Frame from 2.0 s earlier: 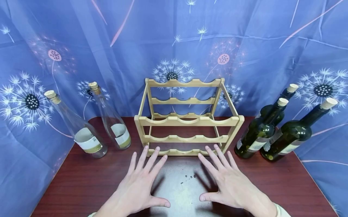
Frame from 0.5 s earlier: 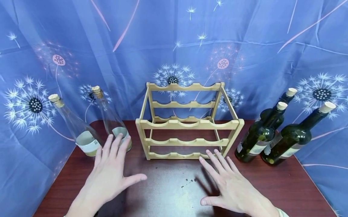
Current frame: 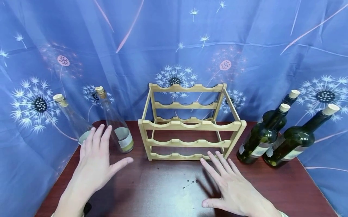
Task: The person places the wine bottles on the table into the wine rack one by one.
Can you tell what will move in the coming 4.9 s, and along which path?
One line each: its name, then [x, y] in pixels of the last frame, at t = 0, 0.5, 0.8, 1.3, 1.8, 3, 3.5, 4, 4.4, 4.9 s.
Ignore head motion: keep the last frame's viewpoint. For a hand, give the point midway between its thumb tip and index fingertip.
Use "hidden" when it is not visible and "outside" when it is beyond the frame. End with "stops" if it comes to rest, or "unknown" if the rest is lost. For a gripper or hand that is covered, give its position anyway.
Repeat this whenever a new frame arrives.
clear glass wine bottle with cork: [82, 127] [82, 127] [82, 127] [82, 127] [82, 127] [85, 130] [84, 130] [85, 130] [91, 133] [101, 136]
left hand: [122, 143] [96, 128] [86, 125] [81, 126] [86, 128] [90, 132] [89, 131] [91, 132] [97, 136] [107, 139]

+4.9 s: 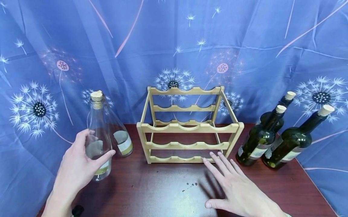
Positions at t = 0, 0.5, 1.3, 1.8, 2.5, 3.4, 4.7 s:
clear glass wine bottle with cork: [99, 139] [110, 143] [130, 148] [139, 156] [149, 165] [153, 176] [162, 187]
left hand: [105, 142] [117, 147] [132, 154] [141, 158] [149, 165] [160, 176] [174, 188]
right hand: [208, 180] [208, 179] [209, 178] [209, 177] [211, 175] [210, 175] [196, 191]

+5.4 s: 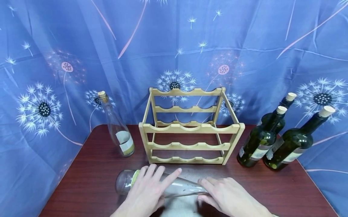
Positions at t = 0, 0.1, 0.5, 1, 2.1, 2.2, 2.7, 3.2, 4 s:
clear glass wine bottle with cork: [165, 186] [165, 185] [166, 182] [168, 178] [171, 173] [172, 172] [173, 169] [173, 165] [178, 148]
left hand: [175, 185] [174, 183] [170, 179] [161, 177] [142, 168] [140, 166] [131, 159] [126, 156] [122, 153]
right hand: [201, 194] [201, 193] [202, 189] [206, 185] [211, 181] [212, 181] [214, 179] [215, 177] [218, 168]

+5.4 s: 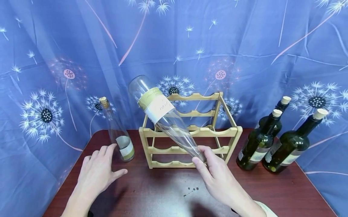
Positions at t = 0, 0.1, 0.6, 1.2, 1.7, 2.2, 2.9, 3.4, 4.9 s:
clear glass wine bottle with cork: [167, 121] [166, 119] [161, 111] [162, 104] [165, 100] [164, 102] [164, 107] [162, 108] [162, 112]
right hand: [195, 155] [192, 154] [181, 150] [172, 143] [168, 138] [163, 135] [162, 137] [161, 136] [158, 136]

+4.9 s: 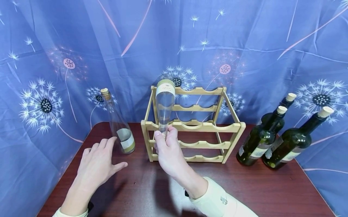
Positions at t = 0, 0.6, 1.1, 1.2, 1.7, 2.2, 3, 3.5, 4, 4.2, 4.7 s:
left hand: [123, 151] [123, 151] [123, 151] [124, 151] [123, 148] [123, 146] [122, 144] [123, 144] [123, 142] [122, 139] [121, 135]
right hand: [160, 130] [157, 133] [158, 135] [158, 135] [159, 136] [162, 140] [171, 149] [179, 158] [193, 164] [200, 165] [217, 158]

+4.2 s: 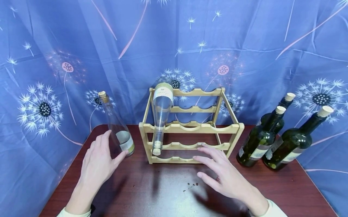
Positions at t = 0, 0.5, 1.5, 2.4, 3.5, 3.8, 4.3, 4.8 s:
clear glass wine bottle with cork: [118, 127] [118, 127] [117, 127] [114, 133] [117, 150] [118, 157] [117, 164] [121, 169]
left hand: [120, 141] [119, 138] [122, 133] [118, 139] [119, 158] [119, 163] [115, 168] [115, 173]
right hand: [198, 167] [216, 160] [210, 169] stops

